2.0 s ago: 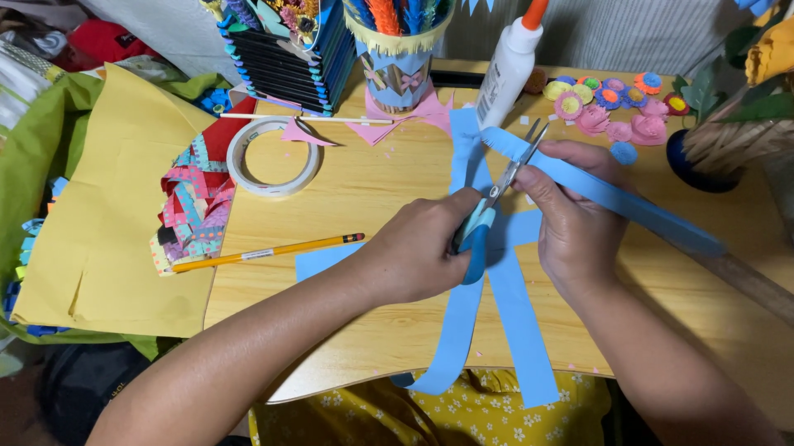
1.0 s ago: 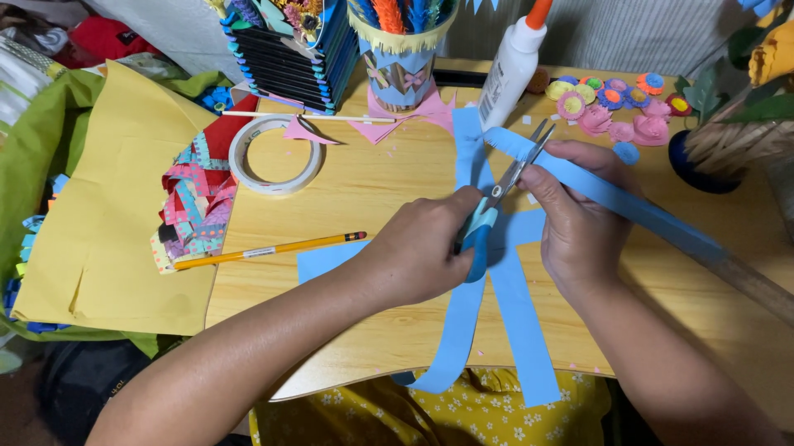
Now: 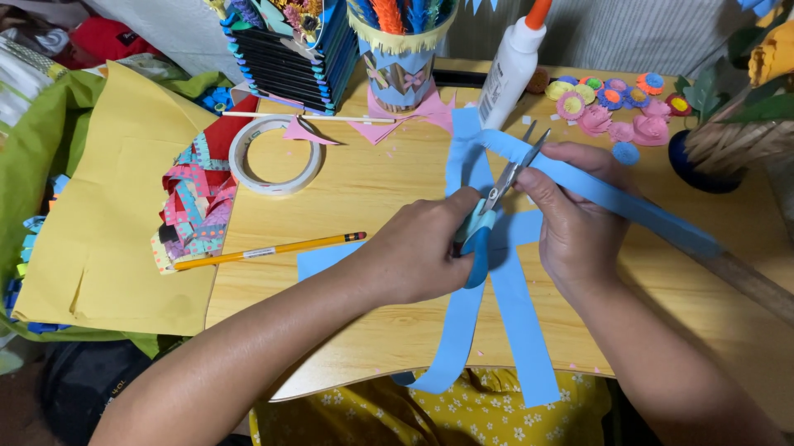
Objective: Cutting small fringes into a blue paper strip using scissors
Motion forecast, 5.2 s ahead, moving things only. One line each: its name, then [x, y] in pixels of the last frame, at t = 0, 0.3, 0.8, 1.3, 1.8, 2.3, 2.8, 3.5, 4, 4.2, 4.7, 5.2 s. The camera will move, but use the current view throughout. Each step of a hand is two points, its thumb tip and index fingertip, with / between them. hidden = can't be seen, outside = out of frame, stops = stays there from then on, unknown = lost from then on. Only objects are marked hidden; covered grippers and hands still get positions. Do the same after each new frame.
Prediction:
blue-handled scissors: [489, 204] [490, 203] [492, 204] [488, 204] [488, 205] [489, 205] [491, 202] [456, 221] [445, 242] stops
fringed blue paper strip: [567, 175] [567, 173] [567, 174] [565, 175] [564, 175] [563, 175] [564, 175] [585, 155] [565, 166] [550, 181] [537, 186] [552, 160]
left hand: [473, 248]/[481, 229] [470, 241]/[482, 227] [468, 245]/[482, 228] [472, 248]/[480, 229] [472, 248]/[482, 231] [475, 246]/[486, 228] [472, 245]/[483, 229] [418, 262]/[427, 207] [412, 264]/[416, 235] [447, 164]/[448, 167] [476, 207]/[476, 218] [436, 177]/[450, 171]
right hand: [527, 163]/[552, 143] [526, 161]/[551, 140] [531, 162]/[557, 141] [525, 166]/[552, 145] [523, 165]/[550, 145] [523, 164]/[550, 144] [524, 165]/[548, 145] [565, 149]/[574, 135] [553, 156]/[546, 147] [535, 182]/[530, 173] [511, 186]/[508, 174] [562, 150]/[559, 141]

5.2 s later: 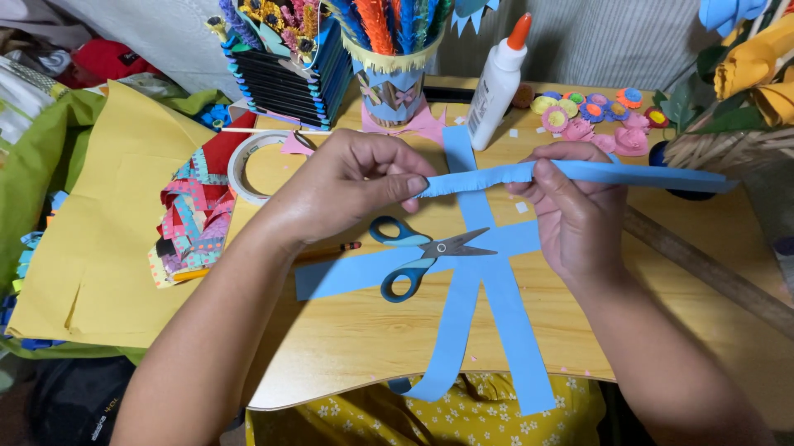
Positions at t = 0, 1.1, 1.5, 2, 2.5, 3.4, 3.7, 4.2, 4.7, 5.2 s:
blue-handled scissors: [431, 250] [434, 250] [436, 249] [437, 247] [459, 223] [487, 220] [486, 216] [480, 216] stops
fringed blue paper strip: [533, 171] [521, 164] [488, 186] [502, 179] [536, 150] [532, 157] [523, 164] [517, 171] [512, 170] [511, 168]
left hand: [424, 188]/[438, 183] [403, 286]/[408, 259] [396, 279]/[402, 249] [403, 270]/[401, 252] [427, 263]/[430, 210] [462, 267]/[472, 241] [469, 264]/[477, 235] [476, 252]/[472, 236] stops
right hand: [544, 162]/[541, 153] [534, 162]/[530, 145] [490, 191]/[488, 172] [506, 180]/[506, 163] [551, 150]/[560, 134] [544, 163]/[553, 151] [531, 168]/[540, 155] [523, 176]/[535, 161] stops

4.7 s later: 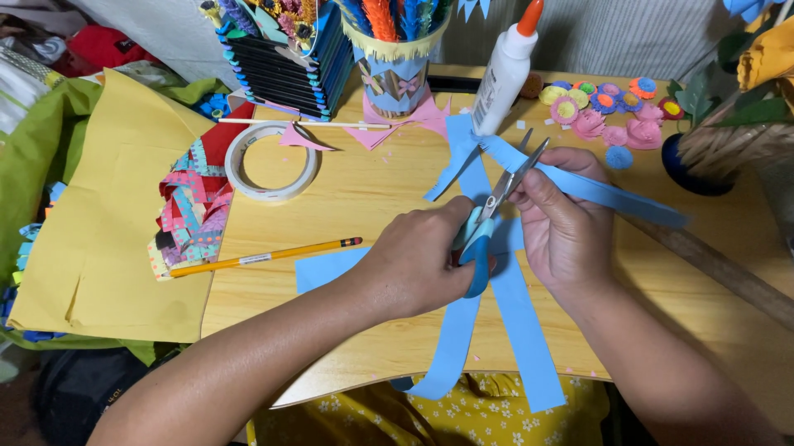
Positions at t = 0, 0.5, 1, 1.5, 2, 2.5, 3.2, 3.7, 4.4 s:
left hand: [483, 251]/[476, 233] [477, 251]/[474, 237] [470, 256]/[473, 235] [464, 255]/[470, 238] [469, 251]/[472, 239] stops

